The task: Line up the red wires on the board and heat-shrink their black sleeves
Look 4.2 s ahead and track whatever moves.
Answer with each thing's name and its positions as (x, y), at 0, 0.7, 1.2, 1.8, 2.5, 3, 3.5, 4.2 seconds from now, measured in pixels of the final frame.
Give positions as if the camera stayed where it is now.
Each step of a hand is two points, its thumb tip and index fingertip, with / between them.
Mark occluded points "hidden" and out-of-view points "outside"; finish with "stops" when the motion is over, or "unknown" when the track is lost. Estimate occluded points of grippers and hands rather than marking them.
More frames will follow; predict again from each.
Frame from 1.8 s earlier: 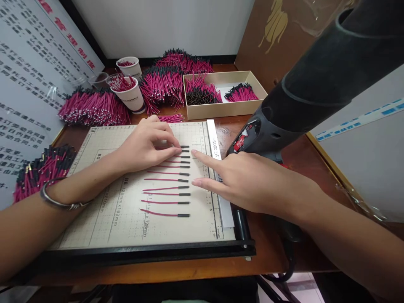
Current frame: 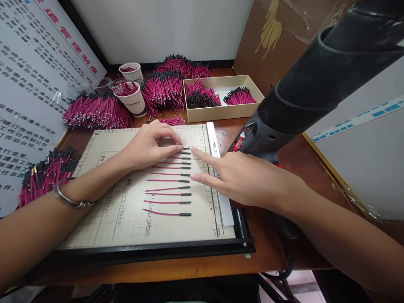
black heat gun: (287, 111) (287, 111) (287, 111) (287, 111) (287, 111) (287, 111) (287, 111) (278, 119)
right hand: (191, 172)/(194, 149) (191, 172)/(194, 149) (191, 173)/(193, 149) (191, 173)/(194, 149) (194, 178)/(200, 149) (196, 182)/(200, 151) (257, 191)/(271, 160) (263, 196)/(272, 163)

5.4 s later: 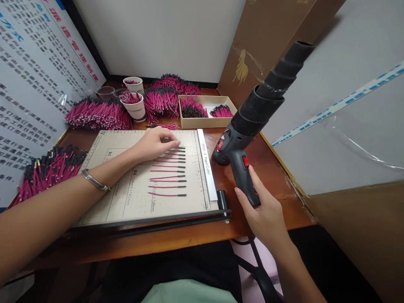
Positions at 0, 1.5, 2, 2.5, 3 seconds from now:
right hand: (238, 186)/(244, 164) (241, 153)/(237, 165) (244, 152)/(238, 167) stops

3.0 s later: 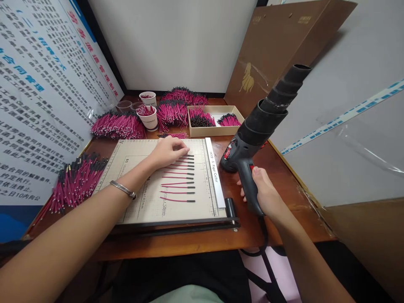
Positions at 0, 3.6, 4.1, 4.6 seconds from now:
right hand: (251, 162)/(246, 175) (220, 224)/(220, 205) (262, 186)/(265, 178) (244, 179)/(252, 170)

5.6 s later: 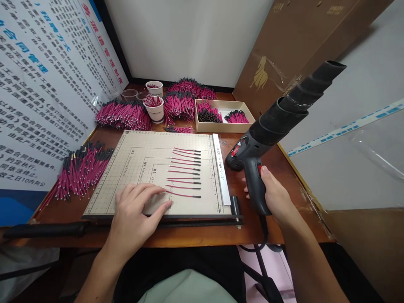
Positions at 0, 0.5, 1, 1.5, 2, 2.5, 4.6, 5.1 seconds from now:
black heat gun: (264, 135) (260, 135) (258, 139) (258, 137) (261, 137) (261, 136) (325, 138) (328, 127)
left hand: (167, 197)/(163, 194) (164, 196)/(162, 192) (164, 196)/(163, 194) (164, 196)/(163, 194) (165, 196)/(163, 194) (165, 196)/(163, 194) (158, 187)/(155, 181) (161, 189)/(159, 186)
right hand: (258, 159)/(247, 175) (287, 150)/(281, 161) (258, 162)/(255, 169) (259, 162)/(254, 171) (258, 158)/(255, 173) (291, 141)/(245, 140) (364, 148)/(351, 72) (348, 149)/(311, 88)

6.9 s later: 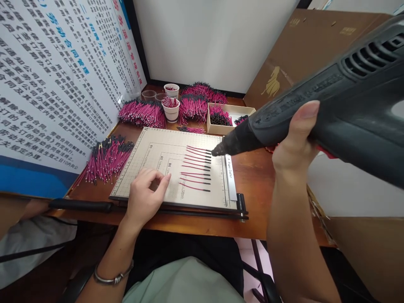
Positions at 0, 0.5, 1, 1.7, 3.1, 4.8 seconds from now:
black heat gun: (319, 101) (306, 89) (302, 84) (307, 98) (354, 113) (328, 79)
left hand: (166, 174)/(162, 188) (162, 174)/(147, 193) (161, 174)/(147, 192) (180, 166)/(171, 178) (171, 166)/(168, 155) (190, 155)/(190, 144)
right hand: (312, 101)/(290, 91) (294, 85)/(287, 77) (286, 77)/(280, 77) (299, 96)/(281, 90) (346, 129)/(308, 98) (323, 64)/(342, 35)

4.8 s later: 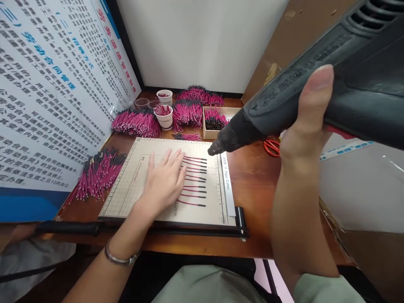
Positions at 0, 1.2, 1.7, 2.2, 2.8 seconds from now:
black heat gun: (328, 80) hidden hidden (399, 152) (313, 182)

